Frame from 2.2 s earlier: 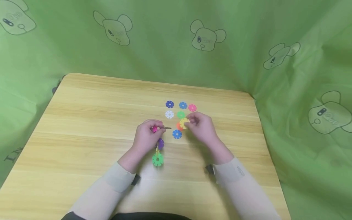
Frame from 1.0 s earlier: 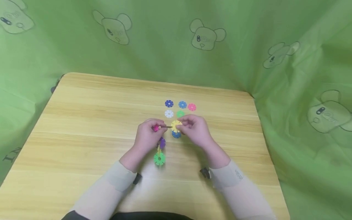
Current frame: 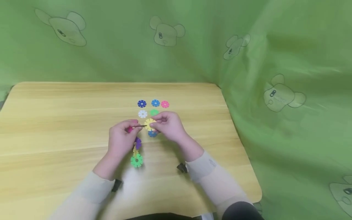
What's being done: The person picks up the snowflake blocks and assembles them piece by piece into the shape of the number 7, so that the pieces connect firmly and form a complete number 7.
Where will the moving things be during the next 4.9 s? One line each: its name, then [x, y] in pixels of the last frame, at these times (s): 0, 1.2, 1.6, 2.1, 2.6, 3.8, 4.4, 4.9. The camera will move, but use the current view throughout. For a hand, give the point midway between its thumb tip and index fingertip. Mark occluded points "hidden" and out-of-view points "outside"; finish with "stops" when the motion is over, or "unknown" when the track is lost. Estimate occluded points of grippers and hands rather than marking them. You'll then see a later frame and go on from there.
multicolored snowflake block assembly: [137, 144] [137, 147] [138, 151] [137, 148] [137, 148] [134, 145] [134, 141] [134, 141]
yellow snowflake block: [150, 125] [149, 128] [148, 134] [147, 130] [147, 129] [145, 126] [144, 122] [143, 122]
pink snowflake block: [165, 105] [165, 105] [165, 105] [165, 105] [165, 104] [167, 110] [160, 109] [157, 113]
right hand: [160, 122] [159, 126] [161, 127] [179, 107] [177, 101] [177, 106] [171, 107] [168, 110]

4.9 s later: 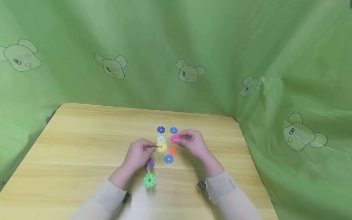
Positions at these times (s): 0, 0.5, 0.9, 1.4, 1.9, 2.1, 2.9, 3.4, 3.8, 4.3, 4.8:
multicolored snowflake block assembly: [150, 164] [150, 164] [150, 165] [150, 165] [150, 165] [150, 165] [150, 167] [145, 172] [141, 174] [138, 174] [137, 174]
pink snowflake block: [175, 139] [172, 143] [170, 145] [170, 146] [170, 146] [170, 145] [170, 147] [166, 151] [164, 152] [159, 151] [158, 151]
left hand: [166, 147] [166, 147] [165, 149] [166, 149] [165, 148] [165, 147] [166, 149] [173, 151] [172, 151] [168, 151] [166, 151]
right hand: [185, 138] [182, 142] [181, 144] [179, 146] [180, 146] [181, 145] [180, 148] [177, 151] [178, 151] [179, 154] [176, 156]

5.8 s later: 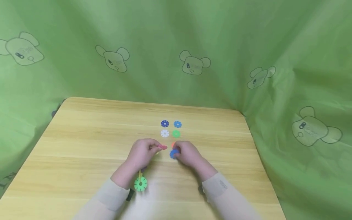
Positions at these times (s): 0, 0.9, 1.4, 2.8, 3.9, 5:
light blue snowflake block: [174, 154] [173, 147] [173, 146] [172, 150] [174, 152] [167, 149]
right hand: [181, 152] [182, 145] [183, 143] [181, 146] [182, 148] [185, 143]

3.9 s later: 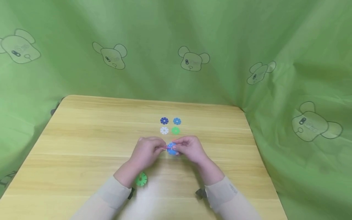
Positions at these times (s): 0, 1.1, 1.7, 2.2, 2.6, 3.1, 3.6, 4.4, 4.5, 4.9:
pink snowflake block: [166, 147] [161, 147] [160, 147] [160, 147] [159, 147] [158, 147] stops
light blue snowflake block: [173, 149] [166, 146] stops
left hand: [175, 147] [170, 147] [169, 147] stops

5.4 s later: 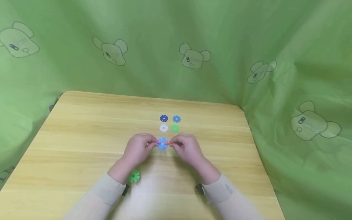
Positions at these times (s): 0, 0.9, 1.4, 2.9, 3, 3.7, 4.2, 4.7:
multicolored snowflake block assembly: [136, 164] [131, 147] [129, 147] stops
orange snowflake block: [169, 144] [167, 144] [166, 143] [164, 145] [164, 144] [164, 143] stops
green snowflake block: [175, 128] [175, 128] [175, 128] [175, 128] [176, 128] [178, 132] [176, 136] [173, 140]
right hand: [178, 143] [176, 143] [188, 125] [185, 127] [185, 127] [189, 129] [186, 134] [184, 137]

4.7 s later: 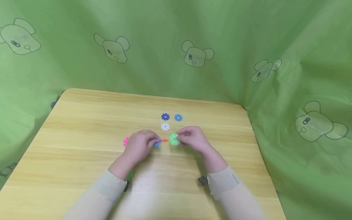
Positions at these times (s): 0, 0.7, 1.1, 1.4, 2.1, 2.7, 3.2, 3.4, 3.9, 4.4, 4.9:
green snowflake block: [174, 139] [172, 140] [172, 140] [172, 140] [173, 141] [167, 142] [165, 141] stops
right hand: [185, 136] [183, 136] [183, 137] [183, 137] [183, 138] [181, 136] [191, 119] [191, 117] [189, 116] [187, 116] [189, 119]

